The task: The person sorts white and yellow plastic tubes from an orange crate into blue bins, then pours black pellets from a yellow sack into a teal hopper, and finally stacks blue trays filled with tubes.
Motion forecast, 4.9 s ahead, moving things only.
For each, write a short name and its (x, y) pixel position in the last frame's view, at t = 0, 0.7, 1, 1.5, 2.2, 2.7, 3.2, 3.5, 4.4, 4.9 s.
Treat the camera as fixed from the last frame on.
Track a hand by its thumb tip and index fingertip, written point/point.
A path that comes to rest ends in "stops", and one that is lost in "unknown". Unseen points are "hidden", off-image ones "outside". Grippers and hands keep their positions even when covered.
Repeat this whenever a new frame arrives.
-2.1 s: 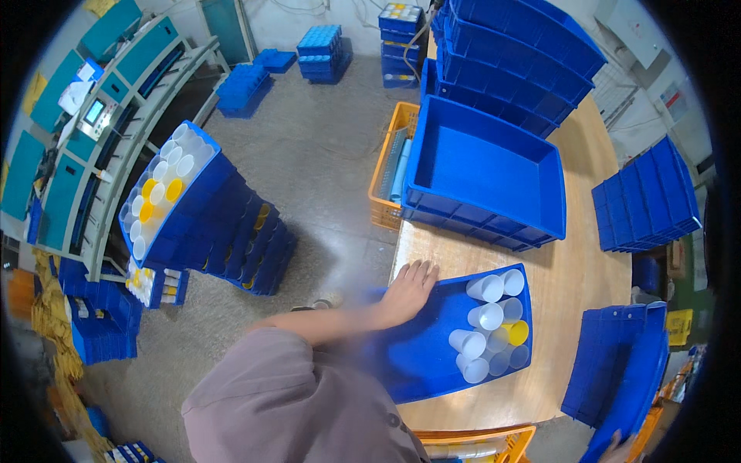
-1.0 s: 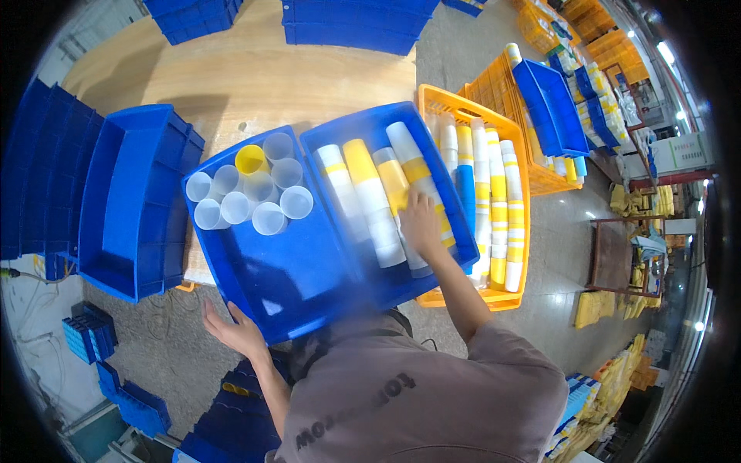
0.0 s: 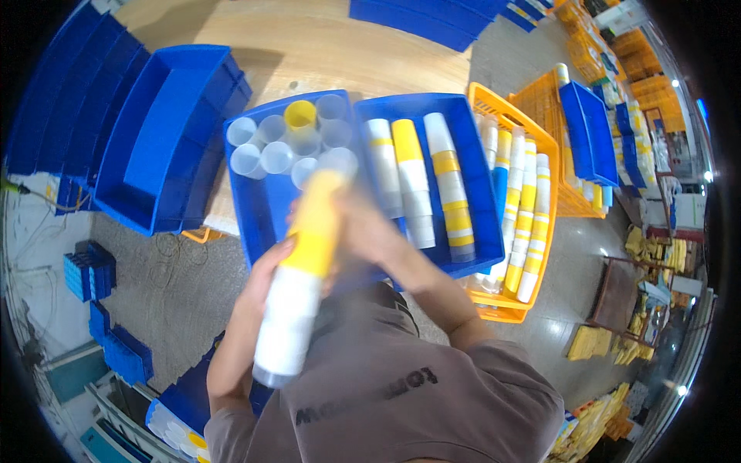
yellow and white cup stack: (299, 278) (239, 319) (261, 307) (266, 302) (269, 298) (256, 304) (287, 295) (293, 283) hidden hidden
white cup stack with yellow band: (384, 168) (384, 168) (384, 168) (384, 168) (384, 168) (384, 168) (384, 168) (384, 168) (389, 209) (371, 239)
amber plastic cup: hidden (256, 218) (250, 202) stops
white plastic cup: hidden hidden hidden hidden hidden hidden (356, 246) (356, 228) stops
left hand: (288, 234)/(326, 236) (236, 278)/(268, 282) (262, 273)/(293, 279) (257, 285)/(290, 292) (251, 318)/(277, 312) (243, 333)/(240, 320) (265, 313)/(262, 302) (264, 287)/(268, 274) (246, 262)/(248, 254) (260, 266)/(260, 246)
right hand: (340, 196)/(310, 197) (269, 223)/(258, 235) (329, 208)/(308, 218) (283, 243)/(274, 253) (280, 282)/(271, 290) (268, 274)/(259, 278) (377, 225)/(350, 230) (382, 237)/(373, 230) (390, 241)/(384, 207) (351, 275)/(356, 241)

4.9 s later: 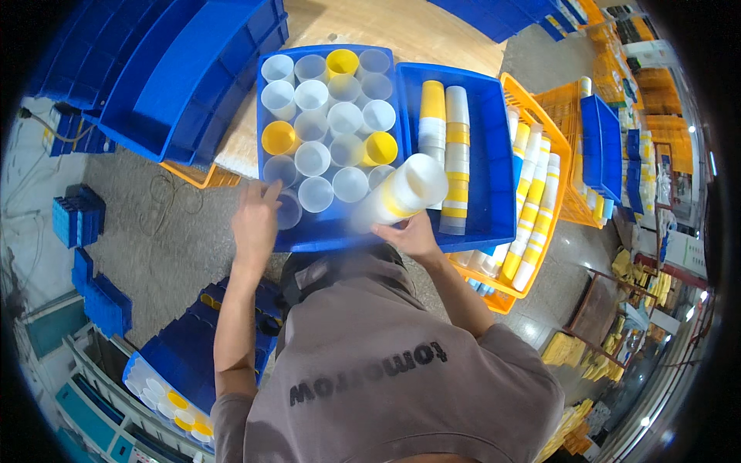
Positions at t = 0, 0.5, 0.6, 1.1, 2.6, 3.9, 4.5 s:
white cup stack with yellow band: (399, 194) (332, 257) (326, 253) (291, 277) (192, 281) (233, 276) (419, 139)
yellow plastic cup: hidden hidden hidden hidden (265, 250) (278, 226) (278, 226)
left hand: (277, 207)/(280, 185) (323, 256)/(329, 226) (315, 251)/(326, 227) (264, 276)/(271, 247) (170, 287)/(162, 276) (221, 285)/(217, 277) (320, 212)/(318, 219)
right hand: (372, 229)/(380, 195) (346, 248)/(349, 214) (350, 247)/(352, 215) (351, 252)/(345, 216) (263, 274)/(267, 204) (291, 271)/(267, 223) (404, 161)/(417, 129)

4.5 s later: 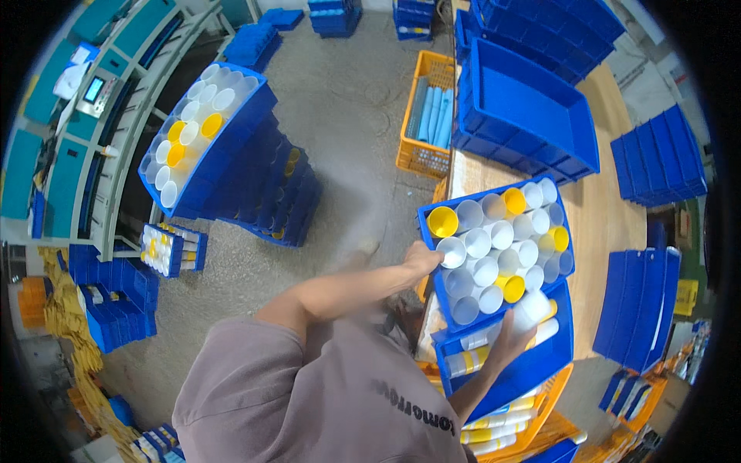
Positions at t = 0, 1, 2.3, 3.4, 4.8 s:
blue tray of upright cups: (498, 252) (174, 131) (168, 126) (191, 101) hidden
white cup stack with yellow band: (527, 314) (225, 123) (433, 183) hidden hidden
left hand: (443, 255)/(430, 255) (120, 169)/(131, 187) (126, 138)/(138, 139) (198, 363)/(205, 363) (172, 438)/(176, 436)
right hand: (508, 309)/(530, 310) (214, 121)/(234, 111) (431, 171)/(434, 174) (206, 274)/(207, 270) (144, 387)/(147, 388)

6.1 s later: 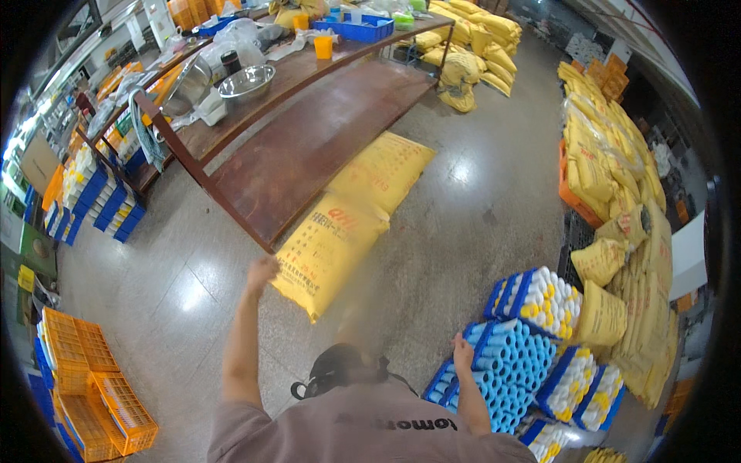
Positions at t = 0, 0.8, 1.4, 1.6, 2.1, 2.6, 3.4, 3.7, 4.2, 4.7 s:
steel bowl: (247, 83) (320, 69) (557, 133) (594, 142) (649, 207) (641, 222) (635, 223) (632, 224) (628, 225) (638, 225)
left hand: (275, 261)/(277, 264) (305, 104)/(300, 97) (508, 126)/(514, 126) (563, 147)/(566, 147) (606, 184)/(603, 184) (638, 210)/(636, 208) (635, 204)/(634, 205) stops
right hand: (459, 336)/(454, 345) (455, 292)/(453, 298) (540, 161)/(539, 158) (574, 168)/(577, 175) (636, 231)/(641, 238) (627, 238)/(630, 241) (617, 246)/(618, 250) (616, 245)/(617, 249) (612, 240)/(610, 244) (622, 231)/(619, 233)

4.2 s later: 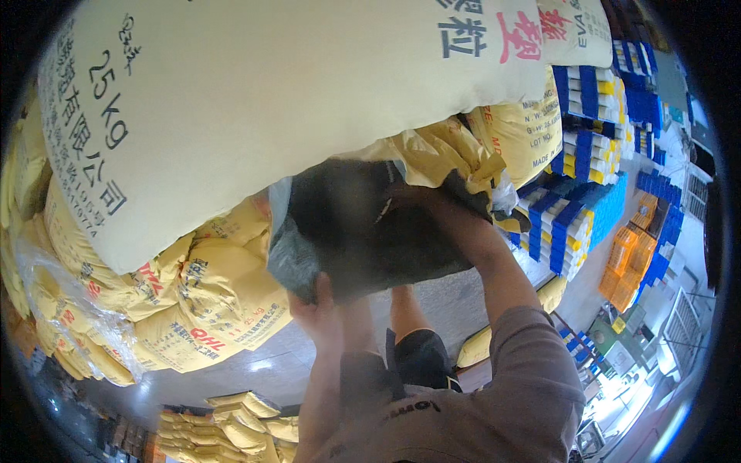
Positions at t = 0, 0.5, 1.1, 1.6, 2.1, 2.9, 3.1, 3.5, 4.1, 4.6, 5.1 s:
steel bowl: (347, 203) (373, 195) (389, 228) (465, 330) (525, 370) (582, 353) (598, 337) (633, 296) (661, 227) (672, 162) (669, 92)
open yellow pellet sack: (376, 220) (377, 205) (330, 183) (290, 133) (290, 133) hidden hidden hidden hidden hidden hidden
left hand: (325, 277)/(310, 270) (347, 283)/(305, 265) (336, 302)/(304, 284) (434, 352)/(443, 303) (550, 361)/(548, 352) (599, 342)/(596, 342) (613, 326)/(610, 327) (644, 286)/(641, 286) (669, 218)/(667, 216) (679, 155)/(676, 152) (675, 86)/(673, 84)
right hand: (388, 185)/(386, 175) (419, 218)/(411, 210) (442, 263)/(436, 261) (467, 351)/(461, 340) (503, 384)/(502, 378) (566, 364)/(566, 361) (585, 348)/(584, 343) (624, 307)/(623, 302) (655, 238)/(652, 234) (669, 173)/(665, 169) (666, 101)/(663, 100)

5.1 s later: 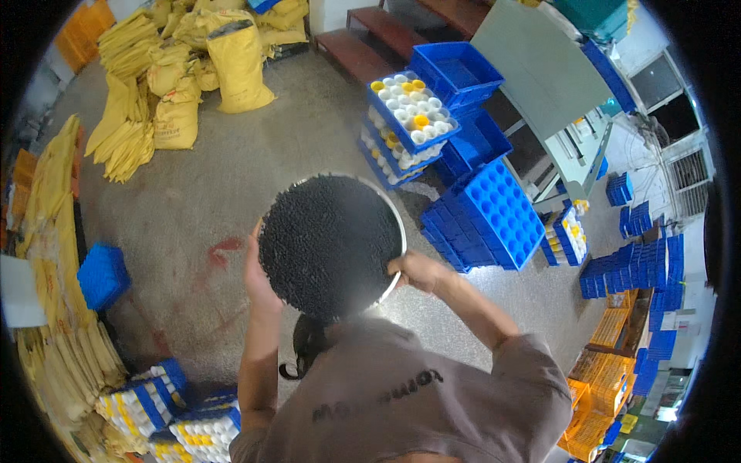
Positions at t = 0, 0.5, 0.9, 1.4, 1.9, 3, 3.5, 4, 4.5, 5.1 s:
steel bowl: (331, 247) (310, 28) outside outside outside outside outside (615, 13) stops
left hand: (251, 235)/(275, 213) (266, 14)/(282, 14) outside outside outside outside outside (618, 17)/(620, 20) (617, 20)/(617, 23) (614, 16)/(613, 18)
right hand: (386, 269)/(379, 270) (342, 48)/(336, 53) outside outside outside outside outside (618, 9)/(617, 13) stops

